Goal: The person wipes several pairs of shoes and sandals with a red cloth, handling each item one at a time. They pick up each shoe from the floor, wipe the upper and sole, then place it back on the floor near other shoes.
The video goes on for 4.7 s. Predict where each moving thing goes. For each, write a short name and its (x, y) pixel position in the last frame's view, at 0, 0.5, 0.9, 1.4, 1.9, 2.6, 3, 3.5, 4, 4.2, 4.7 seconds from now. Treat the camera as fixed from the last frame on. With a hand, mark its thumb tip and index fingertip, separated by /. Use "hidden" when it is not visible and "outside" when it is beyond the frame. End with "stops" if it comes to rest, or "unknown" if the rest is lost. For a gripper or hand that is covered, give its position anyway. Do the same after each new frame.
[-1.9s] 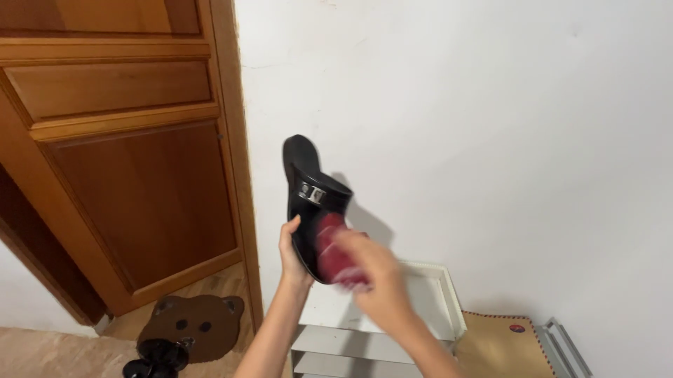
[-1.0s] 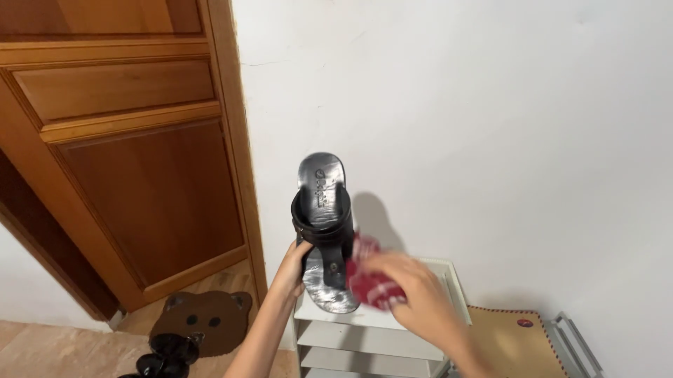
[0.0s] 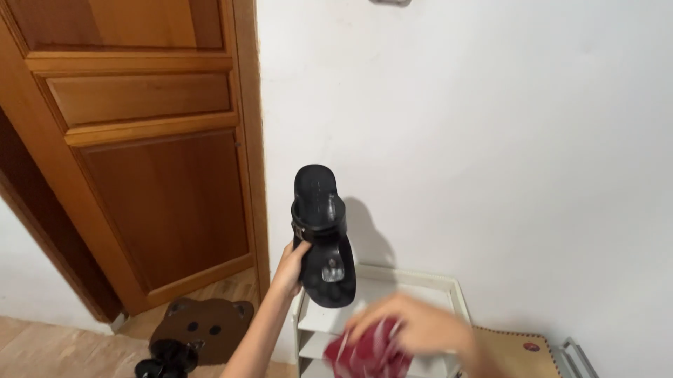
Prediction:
red checked cloth: (366, 352) (378, 198) (396, 255) (278, 332) (77, 368) outside outside outside outside outside outside
black thong sandal with buckle: (323, 235) (338, 258) (320, 277) (211, 336) outside outside outside outside outside outside outside
left hand: (310, 240)/(319, 235) (324, 257)/(334, 254) (308, 271)/(316, 269) (217, 298)/(231, 303) outside/(73, 360) outside outside outside outside outside outside
right hand: (396, 334)/(359, 327) (397, 221)/(375, 198) (395, 240)/(372, 228) (274, 311)/(259, 313) (93, 341)/(79, 345) outside outside outside outside outside outside

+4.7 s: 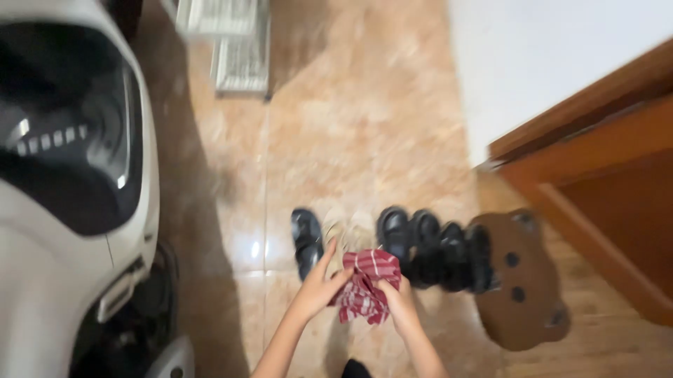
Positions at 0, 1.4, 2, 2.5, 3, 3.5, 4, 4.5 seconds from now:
red checked cloth: (366, 283) hidden hidden hidden hidden outside outside outside

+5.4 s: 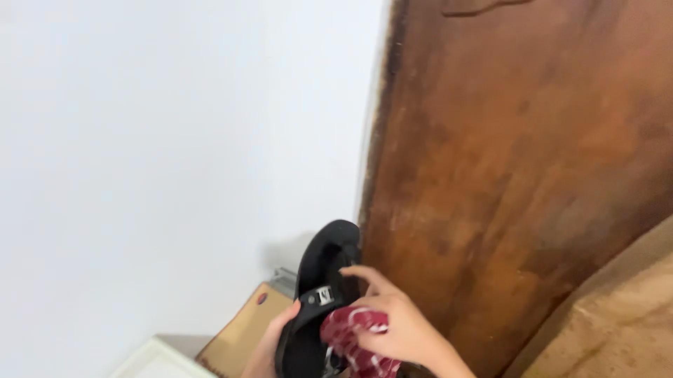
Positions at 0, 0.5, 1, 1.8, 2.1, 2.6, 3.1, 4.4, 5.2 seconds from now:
red checked cloth: (357, 339) (291, 277) (108, 364) outside outside outside outside outside outside
black thong sandal with buckle: (319, 297) (264, 286) (170, 314) outside outside outside outside outside outside
left hand: (297, 305)/(318, 304) (250, 304)/(263, 277) (130, 348)/(160, 326) outside outside outside outside outside outside
right hand: (362, 329)/(352, 313) (301, 297)/(274, 281) outside/(89, 371) outside outside/(37, 354) outside outside outside outside

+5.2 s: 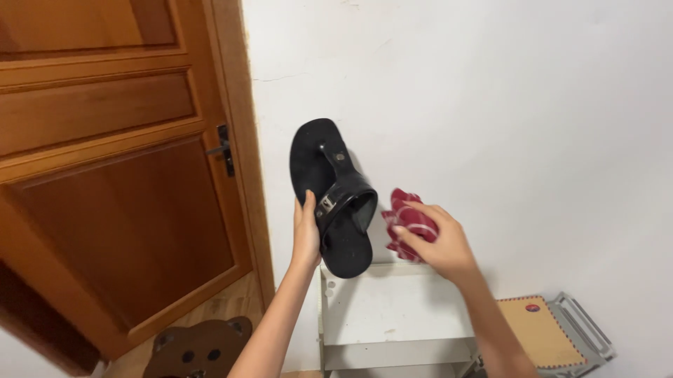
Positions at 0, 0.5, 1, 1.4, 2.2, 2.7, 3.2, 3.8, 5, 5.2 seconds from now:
red checked cloth: (411, 226) (367, 224) (226, 285) outside outside outside outside outside outside outside
black thong sandal with buckle: (332, 197) (309, 210) (143, 301) outside outside outside outside outside hidden hidden
left hand: (308, 191)/(312, 180) (278, 208)/(283, 191) (90, 318)/(100, 288) outside outside outside outside outside outside outside
right hand: (398, 231)/(405, 208) (344, 220)/(348, 203) (194, 292)/(195, 273) outside outside outside outside outside outside (31, 373)/(30, 362)

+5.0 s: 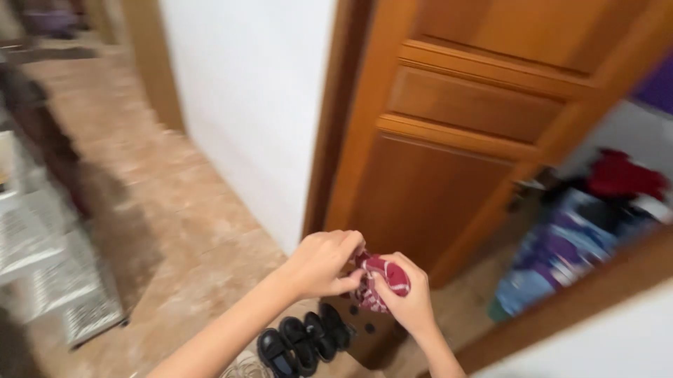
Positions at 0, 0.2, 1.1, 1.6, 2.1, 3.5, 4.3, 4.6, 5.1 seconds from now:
red checked cloth: (379, 281) (427, 299) hidden hidden hidden outside hidden hidden hidden
left hand: (358, 273)/(354, 255) (402, 280)/(400, 274) unknown
right hand: (375, 276)/(376, 264) (427, 292)/(430, 281) unknown

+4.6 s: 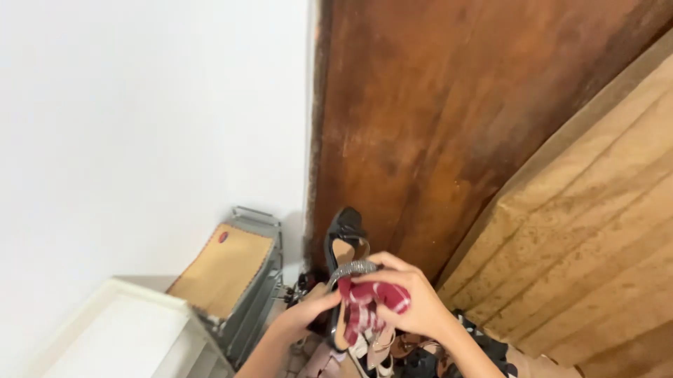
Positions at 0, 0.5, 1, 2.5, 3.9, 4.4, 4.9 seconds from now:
red checked cloth: (370, 305) (237, 341) outside (55, 230) outside outside outside
black heeled sandal with rhinestone strap: (345, 271) (224, 242) (95, 250) (70, 349) outside outside outside
left hand: (343, 288)/(353, 279) (192, 303)/(217, 285) (39, 331)/(102, 330) outside outside outside outside
right hand: (380, 310)/(359, 281) (246, 375)/(228, 308) outside (72, 251)/outside outside/(34, 354) outside outside

